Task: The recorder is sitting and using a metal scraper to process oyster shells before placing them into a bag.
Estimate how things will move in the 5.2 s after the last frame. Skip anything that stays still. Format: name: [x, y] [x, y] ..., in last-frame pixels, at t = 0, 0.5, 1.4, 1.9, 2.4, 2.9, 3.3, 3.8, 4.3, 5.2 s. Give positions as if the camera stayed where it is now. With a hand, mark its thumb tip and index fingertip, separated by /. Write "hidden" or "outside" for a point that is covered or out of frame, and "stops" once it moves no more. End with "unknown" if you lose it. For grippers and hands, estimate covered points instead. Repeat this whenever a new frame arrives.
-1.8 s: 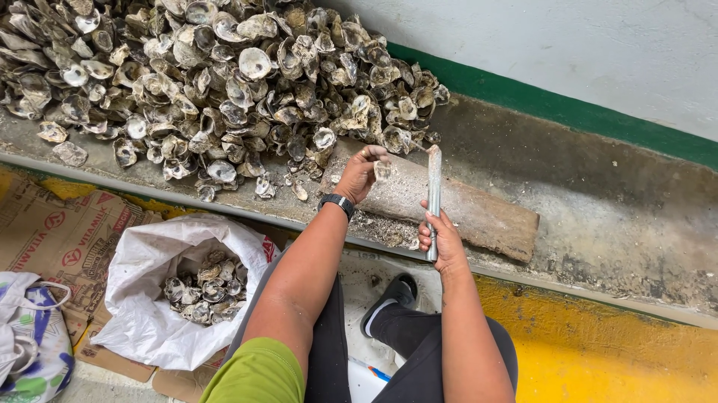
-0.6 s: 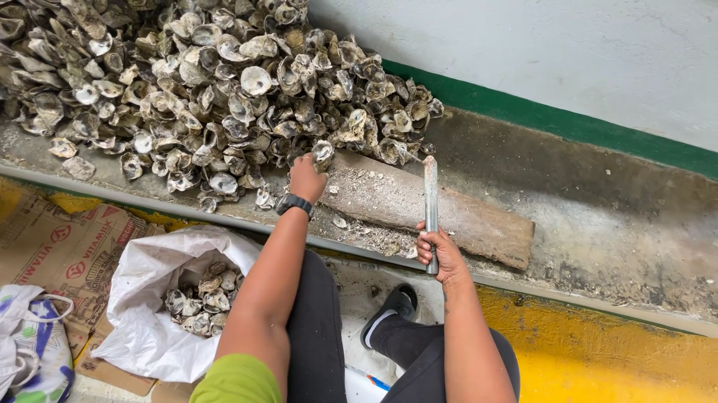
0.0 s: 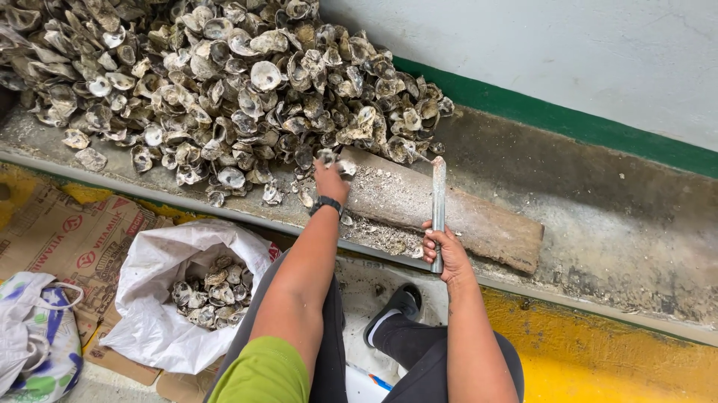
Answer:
metal pipe scraper with spike: [439, 214] [437, 214] [424, 208] [420, 211] [414, 216] [448, 210] [451, 218] [449, 221] [438, 222] [447, 211]
white oyster shell with dark center: [328, 158] [355, 175] [381, 181] [380, 187] [380, 185] [381, 191] [390, 181] [221, 260] hidden hidden
left hand: [342, 181]/[339, 170] [346, 177]/[340, 169] [375, 179]/[370, 171] [367, 184]/[373, 174] [370, 183]/[373, 175] [369, 186]/[373, 178] [381, 182]/[379, 178] [227, 262]/[217, 266] [273, 199]/[264, 191] [349, 131]/[353, 119]
right hand: [428, 231]/[424, 224] [426, 234]/[425, 225] [425, 232]/[432, 225] [422, 232]/[431, 223] [418, 235]/[430, 225] [444, 231]/[443, 230] [447, 224]/[438, 232] [443, 226]/[438, 233] [431, 229]/[431, 234] [440, 220]/[439, 224]

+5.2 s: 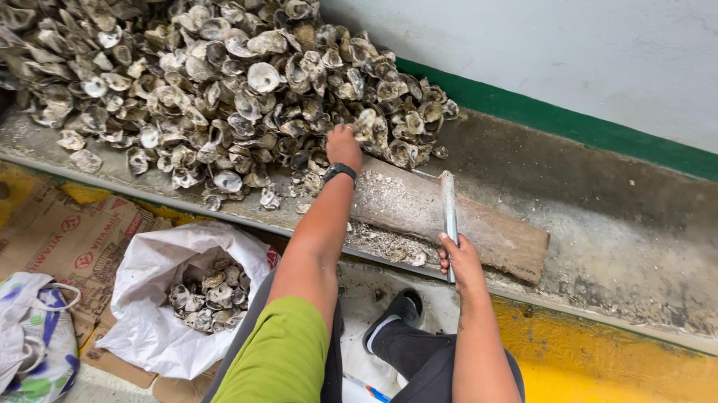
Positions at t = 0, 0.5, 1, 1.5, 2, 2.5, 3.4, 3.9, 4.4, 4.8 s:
metal pipe scraper with spike: [450, 225] [454, 230] [460, 226] [439, 223] [411, 231] [446, 223] [416, 248] [455, 224] [427, 237] [429, 231]
large rough oyster shell cluster: [368, 129] [336, 152] [323, 170] stops
chipped whitish oyster shell: hidden hidden [399, 152] [376, 192] [375, 198] [377, 199] [376, 207] [388, 186] [380, 200] [380, 201]
left hand: [349, 140]/[352, 128] [318, 159]/[323, 148] [397, 155]/[397, 138] [365, 185]/[364, 178] [363, 194]/[356, 189] [363, 197]/[358, 191] [364, 201]/[366, 191] [380, 189]/[376, 180] [367, 197]/[363, 192] [369, 199]/[361, 194]
right hand: [441, 235]/[441, 238] [442, 237]/[440, 238] [449, 236]/[448, 238] [438, 235]/[433, 236] [414, 253]/[425, 251] [438, 254]/[440, 251] [407, 252]/[406, 258] [445, 249]/[448, 247] [426, 254]/[430, 249] [429, 256]/[435, 245]

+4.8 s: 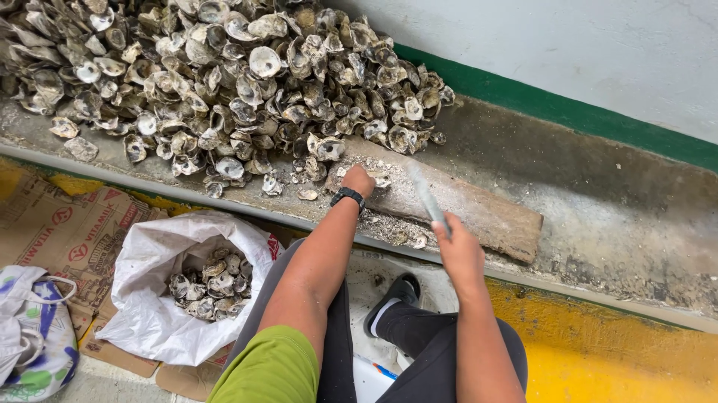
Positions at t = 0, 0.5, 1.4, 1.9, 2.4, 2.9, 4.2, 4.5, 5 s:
metal pipe scraper with spike: [432, 205] [408, 211] [426, 201] [415, 220] [443, 219] [461, 223] [452, 223] [450, 209] [437, 211]
chipped whitish oyster shell: [380, 179] [382, 183] [383, 185] [384, 188] [385, 176] [220, 240] hidden hidden hidden
dark gray oyster shell: hidden hidden hidden hidden hidden hidden [387, 119] [403, 175] [382, 186]
left hand: [370, 177]/[361, 173] [369, 180]/[365, 175] [371, 182]/[366, 177] [372, 186]/[371, 178] [373, 173]/[368, 168] [213, 241]/[215, 239] [384, 118]/[389, 112] [402, 185]/[402, 177] [374, 180]/[368, 178]
right hand: [432, 228]/[437, 218] [412, 228]/[426, 234] [425, 224]/[436, 231] [412, 234]/[419, 245] [438, 238]/[447, 238] [458, 219]/[450, 227] [446, 220]/[440, 226] [448, 214]/[435, 218] [436, 232]/[439, 229]

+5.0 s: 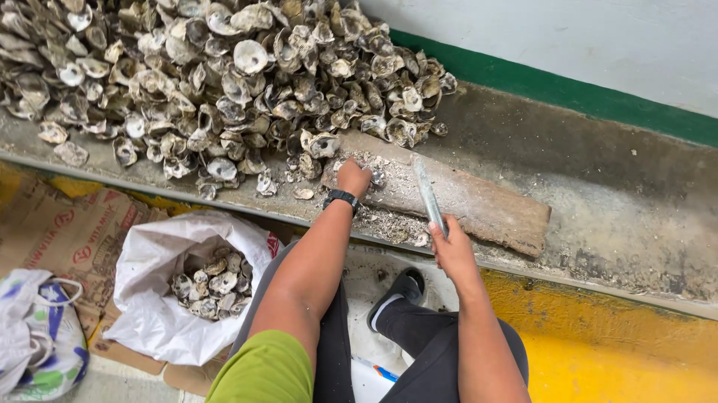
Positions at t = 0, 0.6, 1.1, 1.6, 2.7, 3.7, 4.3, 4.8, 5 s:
metal pipe scraper with spike: [431, 201] [468, 184] [411, 207] [423, 223] [448, 198] [449, 190] [491, 196] [418, 213] [396, 209]
dark gray oyster shell: [376, 177] [377, 173] [378, 173] [375, 172] [387, 158] [385, 177] [387, 172] [384, 171] [381, 167]
left hand: [367, 171]/[362, 169] [371, 170]/[360, 164] [375, 171]/[362, 162] [375, 170]/[364, 161] [381, 159]/[378, 155] [374, 181]/[375, 171] [376, 178]/[374, 168] [376, 179]/[375, 166] [371, 176]/[372, 165]
right hand: [430, 223]/[433, 220] [449, 222]/[455, 214] [413, 227]/[425, 229] [420, 225]/[423, 235] [448, 225]/[452, 219] [446, 221]/[449, 217] [459, 222]/[457, 219] [415, 225]/[424, 230] [407, 228]/[414, 232]

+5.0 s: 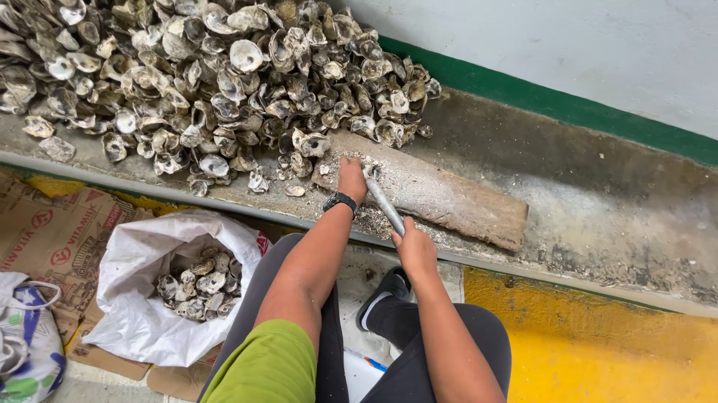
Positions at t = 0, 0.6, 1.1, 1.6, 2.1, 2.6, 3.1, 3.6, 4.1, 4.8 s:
metal pipe scraper with spike: [386, 208] [438, 196] [414, 203] [443, 189] [408, 208] [422, 203] [380, 212] [426, 215] [426, 210] [440, 195]
dark gray oyster shell: [370, 169] [371, 163] [372, 171] [374, 173] [373, 170] [366, 171] [370, 172] [370, 162] [384, 167] [419, 192]
left hand: [360, 177]/[361, 167] [368, 170]/[373, 159] [365, 166]/[357, 170] [366, 169]/[358, 176] [372, 169]/[364, 165] [357, 169]/[351, 168] [363, 170]/[356, 167] [365, 160]/[363, 164] [377, 167]/[379, 157] [421, 196]/[422, 193]
right hand: [396, 227]/[403, 231] [434, 215]/[435, 225] [413, 219]/[420, 225] [422, 213]/[426, 217] [403, 225]/[408, 235] [414, 220]/[411, 233] [384, 233]/[396, 239] [432, 211]/[416, 224] [424, 209]/[415, 218] [425, 200]/[425, 206]

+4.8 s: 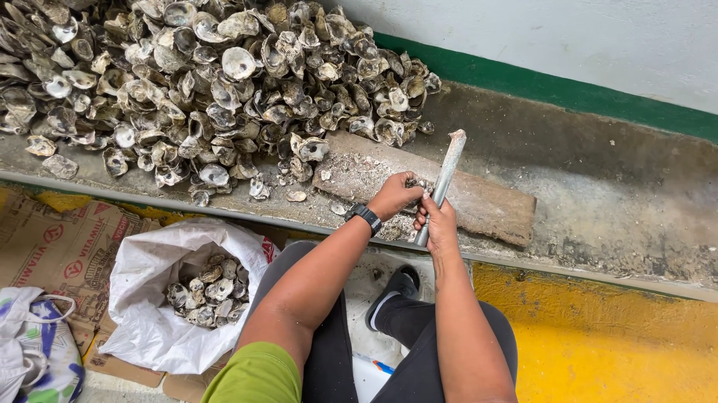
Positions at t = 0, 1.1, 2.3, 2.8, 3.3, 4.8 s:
metal pipe scraper with spike: [440, 188] [457, 197] [461, 195] [459, 192] [455, 189] [470, 183]
dark gray oyster shell: [418, 186] [365, 162] [362, 160] [368, 161] [374, 162] [384, 150]
left hand: [420, 191]/[422, 187] [365, 163]/[354, 149] [355, 163]/[356, 154] [363, 163]/[356, 150] [372, 161]/[372, 153] unknown
right hand: [425, 194]/[425, 200] [456, 190]/[444, 191] [458, 187]/[448, 188] [456, 185]/[445, 185] [446, 186]/[439, 184] [461, 178]/[460, 180]

